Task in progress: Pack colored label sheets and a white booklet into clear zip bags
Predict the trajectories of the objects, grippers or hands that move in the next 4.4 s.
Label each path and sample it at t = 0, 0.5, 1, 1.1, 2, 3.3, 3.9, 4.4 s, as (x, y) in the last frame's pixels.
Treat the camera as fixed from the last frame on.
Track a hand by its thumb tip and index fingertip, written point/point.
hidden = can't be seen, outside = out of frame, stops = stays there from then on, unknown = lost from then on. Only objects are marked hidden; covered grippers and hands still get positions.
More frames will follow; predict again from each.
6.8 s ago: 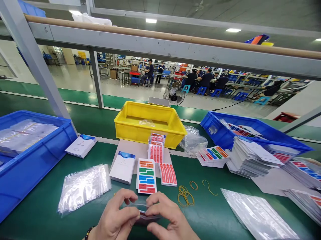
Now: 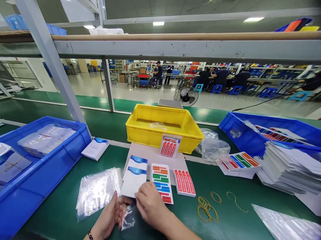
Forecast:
clear zip bag: (128, 217) (151, 230) stops
white booklet with blue top: (134, 181) (134, 202) (134, 206) (132, 207) (136, 214) (161, 213) (159, 214) (164, 221)
multicolored label sheet: (161, 183) (161, 183) (157, 179) (164, 175) (133, 209) (158, 208) (158, 208) (161, 216)
red label sheet: (185, 182) (185, 182) (185, 182) (185, 182) (185, 182) (187, 182) (160, 209) (162, 219)
left hand: (120, 190)/(131, 205) (131, 197)/(136, 202) (132, 198)/(136, 200) (131, 200)/(134, 201) (134, 201)/(136, 200) (160, 201)/(161, 205) (155, 197)/(161, 207) (164, 214)/(167, 221)
right hand: (138, 199)/(137, 203) (168, 198)/(160, 190) (161, 195)/(153, 188) (175, 188)/(167, 181) (151, 213)/(146, 207) (191, 181)/(196, 182) (164, 203)/(170, 211) (170, 206)/(169, 197)

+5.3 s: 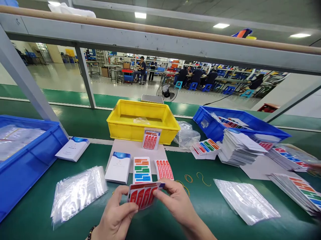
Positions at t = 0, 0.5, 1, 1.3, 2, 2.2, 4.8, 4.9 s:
clear zip bag: (143, 209) (142, 208) (140, 204) (140, 210) (138, 213) (143, 208) (150, 141) (150, 141)
red label sheet: (144, 195) (143, 215) (141, 214) (139, 213) hidden hidden (149, 143) (149, 143)
left hand: (130, 207)/(140, 209) (131, 209)/(140, 211) (127, 207)/(137, 203) (127, 204)/(129, 211) (133, 209)/(136, 220) (129, 206)/(134, 214) (98, 216)/(101, 220) (100, 217)/(103, 221)
right hand: (153, 189)/(151, 191) (151, 222)/(144, 211) (153, 203)/(143, 199) (150, 202)/(146, 207) (143, 212)/(141, 214) (149, 207)/(145, 213) unknown

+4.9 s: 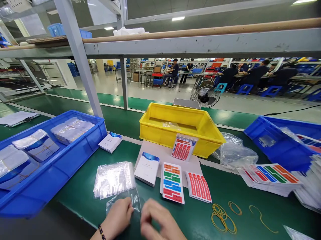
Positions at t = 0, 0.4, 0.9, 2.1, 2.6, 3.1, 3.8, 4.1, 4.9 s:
clear zip bag: (124, 202) (133, 216) (132, 212) (143, 218) (197, 235) (197, 235) (197, 235) (197, 235) hidden
white booklet with blue top: (147, 167) (147, 167) (147, 167) (147, 167) (144, 202) (151, 213) (168, 217) stops
multicolored label sheet: (173, 183) (173, 183) (173, 183) (173, 183) (173, 183) (165, 184) (165, 213) (166, 211) (167, 209)
red label sheet: (199, 187) (199, 187) (199, 187) (199, 187) (199, 187) (199, 187) (199, 187) (198, 183) (167, 210)
left hand: (129, 206)/(131, 211) (141, 198)/(138, 211) (147, 202)/(140, 215) (144, 203)/(141, 212) (145, 191)/(148, 194) (148, 196)/(155, 204) (168, 201)/(170, 208) (170, 199)/(170, 206) (170, 204)/(174, 207)

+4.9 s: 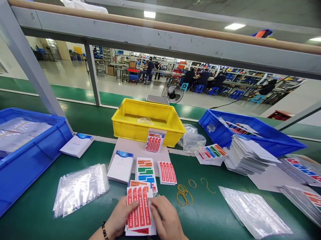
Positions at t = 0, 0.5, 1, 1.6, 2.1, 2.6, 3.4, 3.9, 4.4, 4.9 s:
clear zip bag: hidden hidden (148, 214) (149, 214) (147, 218) (147, 214) (148, 198) (156, 142) (152, 147) (152, 147)
white booklet with blue top: (142, 212) (149, 215) (171, 186) (159, 197) hidden hidden hidden hidden hidden hidden
multicolored label sheet: (138, 207) (143, 214) hidden hidden hidden hidden hidden hidden hidden hidden
red label sheet: (138, 207) (143, 218) (165, 186) (150, 200) (149, 222) hidden hidden (154, 146) (152, 148) (152, 148)
clear zip bag: hidden hidden hidden hidden hidden hidden (81, 188) (81, 188) (91, 194) (115, 211)
left hand: (141, 200)/(146, 201) (148, 214)/(151, 206) (141, 221)/(148, 228) (135, 212)/(145, 218) (137, 216)/(145, 223) (134, 209)/(138, 217) (131, 208)/(134, 196) (96, 185)/(90, 193) (101, 190)/(99, 202) (123, 196)/(119, 212)
right hand: (151, 209)/(146, 203) (150, 203)/(151, 187) (174, 185)/(171, 176) (159, 195)/(156, 190) (155, 224)/(151, 223) (160, 207)/(158, 217) (161, 192)/(156, 198) (159, 144)/(160, 143) (153, 163)/(150, 162) (128, 201)/(120, 194)

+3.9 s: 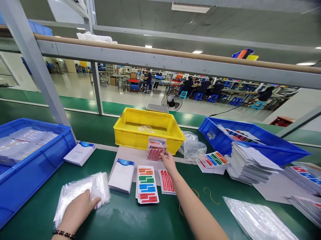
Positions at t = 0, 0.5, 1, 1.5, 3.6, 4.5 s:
clear zip bag: (156, 150) (152, 155) stops
clear zip bag: (83, 195) (93, 202) (116, 218) (118, 217) hidden (139, 225)
white booklet with blue top: (122, 175) (122, 175) (122, 175) (122, 175) (122, 175) (119, 212)
left hand: (97, 194)/(91, 202) (103, 198)/(100, 211) (124, 204)/(120, 221) (126, 208)/(122, 226) (112, 234)/outside (115, 209)/(120, 213)
right hand: (160, 152)/(161, 151) (153, 171)/(151, 170) (129, 210)/(121, 202) (129, 210)/(128, 222) (121, 201)/(117, 202) (154, 201)/(145, 187)

